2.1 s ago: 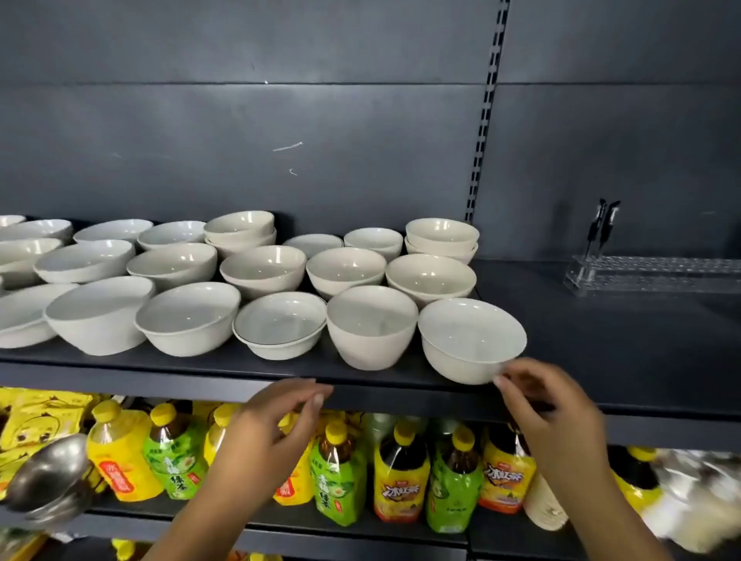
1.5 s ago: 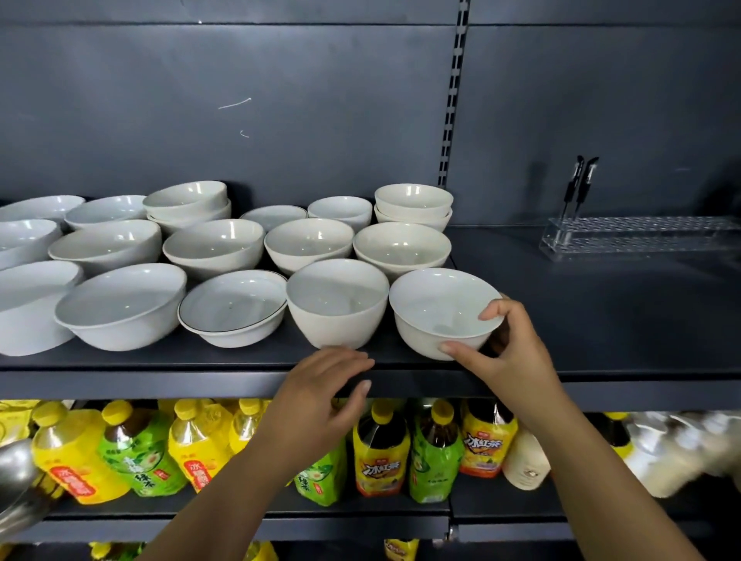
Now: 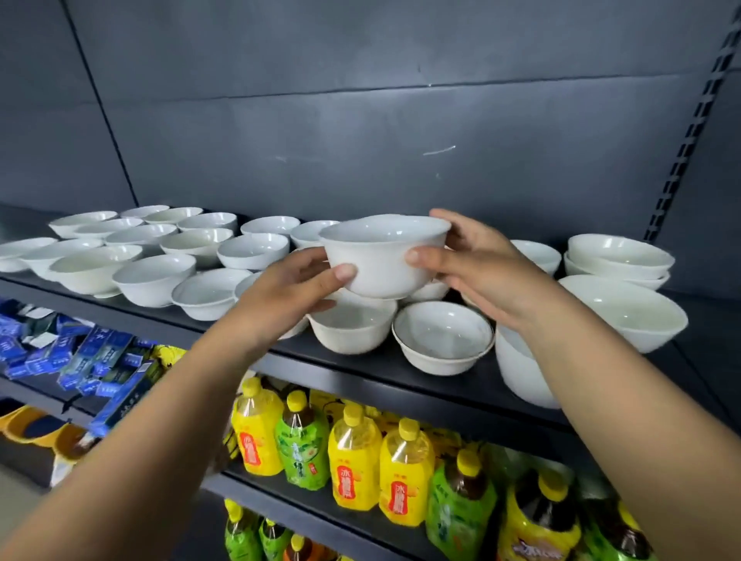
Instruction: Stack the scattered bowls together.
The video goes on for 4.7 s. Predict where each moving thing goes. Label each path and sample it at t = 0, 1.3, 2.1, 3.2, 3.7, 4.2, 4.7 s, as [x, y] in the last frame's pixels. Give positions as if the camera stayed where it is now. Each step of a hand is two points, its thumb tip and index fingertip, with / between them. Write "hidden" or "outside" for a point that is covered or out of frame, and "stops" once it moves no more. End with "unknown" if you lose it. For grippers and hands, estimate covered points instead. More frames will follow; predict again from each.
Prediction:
white flared bowl: [384, 253] [334, 274] [344, 299] [350, 296] stops
dark-rimmed shallow white bowl: [442, 337] [442, 337] [442, 337] [442, 337] [442, 337] [449, 341] [463, 363]
left hand: [362, 266]/[358, 258] [314, 283]/[314, 263] [324, 330]/[323, 288] [306, 305]/[325, 306] [449, 360]/[444, 345] [460, 372]/[444, 369] [473, 380]/[454, 376]
right hand: [395, 259]/[404, 225] [325, 305]/[366, 277] [350, 323]/[356, 285] [429, 315]/[454, 276] [513, 368]/[548, 375] [552, 387]/[579, 385] [535, 372]/[548, 361]

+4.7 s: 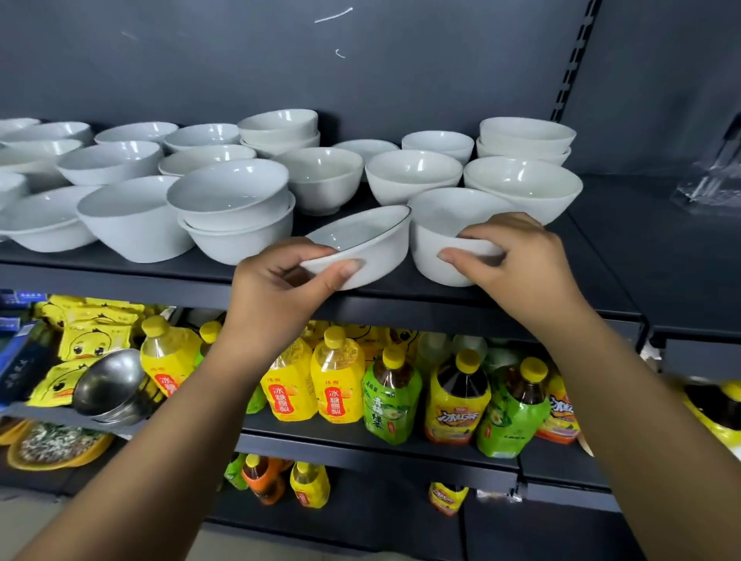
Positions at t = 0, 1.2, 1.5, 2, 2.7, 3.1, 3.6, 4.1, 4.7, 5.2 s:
dark-rimmed shallow white bowl: [361, 246] outside outside [41, 179] [44, 199] [45, 200] [13, 200] [41, 195] stops
left hand: [369, 260]/[348, 259] outside outside [24, 238]/[2, 216] [47, 240]/[23, 223] [44, 238]/[23, 222] [39, 235]/[15, 219] outside [224, 161]/[238, 201] [488, 242]/[466, 233]
right hand: [440, 251]/[455, 239] outside outside outside/[52, 188] [24, 212]/[74, 219] [17, 217]/[50, 216] [13, 217]/[19, 216] [35, 141]/[51, 145] [408, 115]/[417, 141] [595, 201]/[589, 200]

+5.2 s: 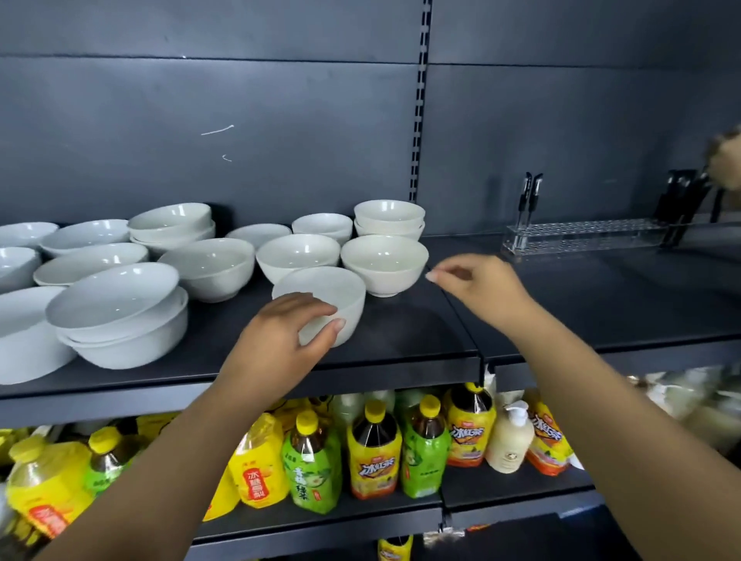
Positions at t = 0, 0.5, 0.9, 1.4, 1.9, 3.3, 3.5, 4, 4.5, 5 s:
cream footed bowl: [384, 264] [387, 266] [399, 185] [387, 202] stops
deep white bowl: [324, 301] [324, 301] [324, 301] [324, 301] [376, 299] [381, 280] stops
cream footed bowl: [211, 268] [211, 268] [211, 268] [211, 268] [211, 268] [206, 268] [205, 264] [257, 163] [392, 164] [389, 189]
left hand: [343, 321]/[337, 309] [312, 262]/[295, 245] [317, 223]/[322, 222] [297, 234]/[311, 243] [351, 238]/[367, 253] [244, 296]/[257, 304] [247, 297]/[258, 305] [251, 185]/[232, 182] [397, 186]/[397, 160] [382, 186]/[374, 195]
right hand: [426, 272]/[426, 270] [390, 274]/[404, 285] [401, 188]/[411, 195] [388, 209]/[399, 220] [376, 236]/[363, 231] [223, 279]/[238, 276] [209, 262]/[221, 254] [272, 159]/[270, 156] [405, 173]/[407, 172] [398, 202]/[408, 210]

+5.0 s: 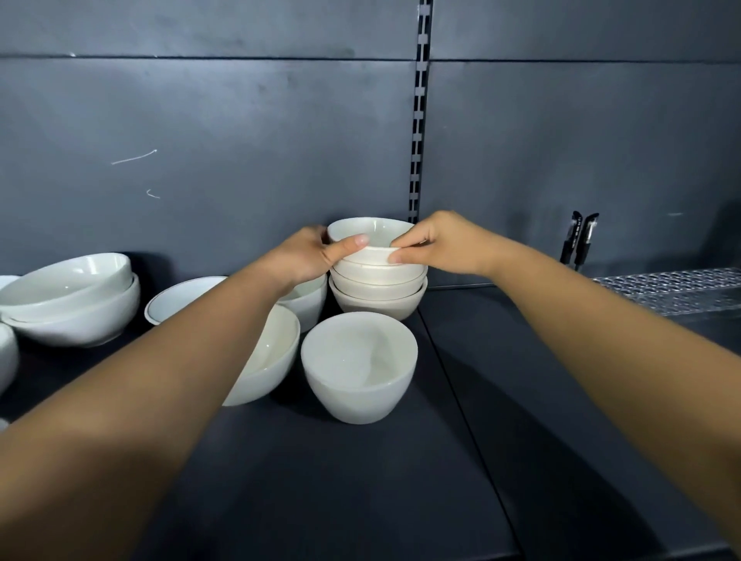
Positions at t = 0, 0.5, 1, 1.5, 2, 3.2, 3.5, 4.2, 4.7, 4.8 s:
white flared bowl: outside outside outside outside [75, 340] [69, 336] stops
white flared bowl: outside outside outside outside [90, 389] [76, 386] stops
deep white bowl: [359, 365] [359, 365] [359, 365] [359, 365] [359, 365] [359, 365] [365, 367] [377, 399] [384, 403] [379, 405]
deep white bowl: outside outside outside outside outside [69, 463] [309, 302] [376, 336] stops
left hand: [366, 234]/[356, 245] [340, 229]/[336, 243] outside outside outside [128, 508]/[76, 390] [334, 323]/[282, 271] [392, 380]/[334, 308] [398, 366]/[345, 305] [385, 363]/[342, 308]
right hand: [387, 259]/[403, 269] [375, 219]/[369, 225] [88, 314]/[113, 318] outside/[27, 458] [109, 379]/[134, 349] [339, 347]/[336, 303] [373, 392]/[417, 272] [378, 401]/[383, 314] [377, 397]/[385, 315] [379, 389]/[385, 325]

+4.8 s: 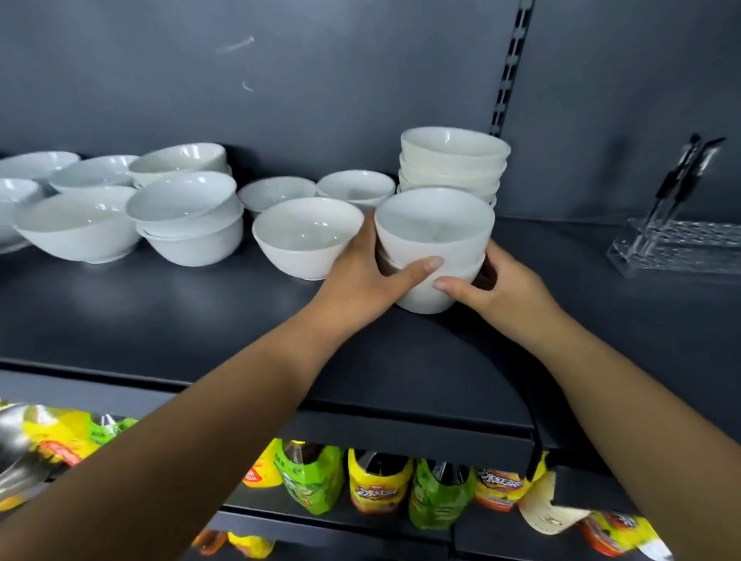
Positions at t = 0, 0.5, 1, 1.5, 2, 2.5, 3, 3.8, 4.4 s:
deep white bowl: [428, 289] [438, 274] stops
left hand: [440, 257]/[407, 205] outside outside outside outside outside outside outside outside
right hand: [429, 281]/[445, 231] [180, 325]/[217, 321] outside outside outside outside outside outside outside

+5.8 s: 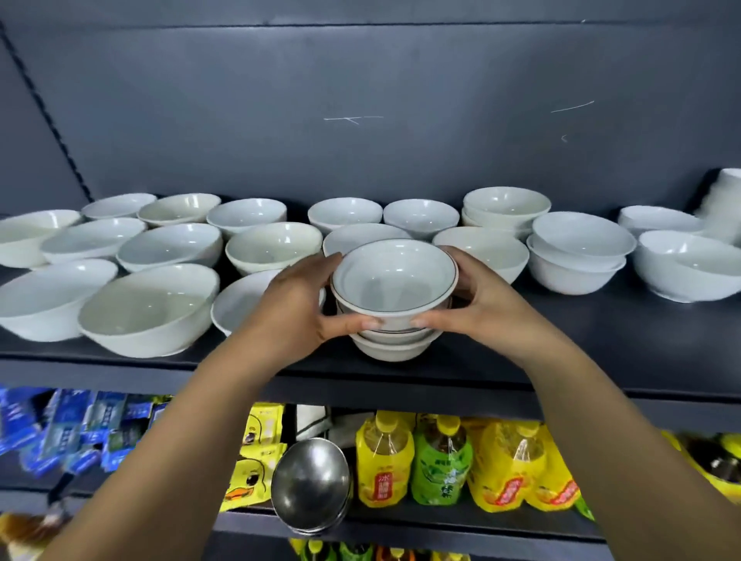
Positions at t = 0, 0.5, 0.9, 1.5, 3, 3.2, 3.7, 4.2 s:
dark-rimmed shallow white bowl: [391, 333] [393, 336] [404, 341] [606, 335] [594, 325] stops
shallow white bowl: [393, 349] [391, 352] [403, 357] [595, 354] [587, 341] stops
dark-rimmed shallow white bowl: [394, 283] [395, 292] [409, 297] [608, 294] [596, 288] stops
cream footed bowl: [486, 251] [486, 251] [486, 251] [486, 251] [486, 251] [464, 261] [464, 252] [495, 165]
left hand: [387, 324]/[367, 255] [387, 329]/[373, 260] [396, 347]/[386, 266] [618, 344]/[565, 254] [510, 312]/[486, 299] [449, 310]/[434, 293] [463, 310]/[440, 322] [465, 271]/[462, 277]
right hand: [405, 323]/[411, 255] [398, 332]/[410, 264] [418, 349]/[426, 273] [639, 343]/[611, 278] [553, 260]/[536, 234] [472, 276]/[469, 261] [469, 265]/[487, 255] [507, 178]/[499, 167]

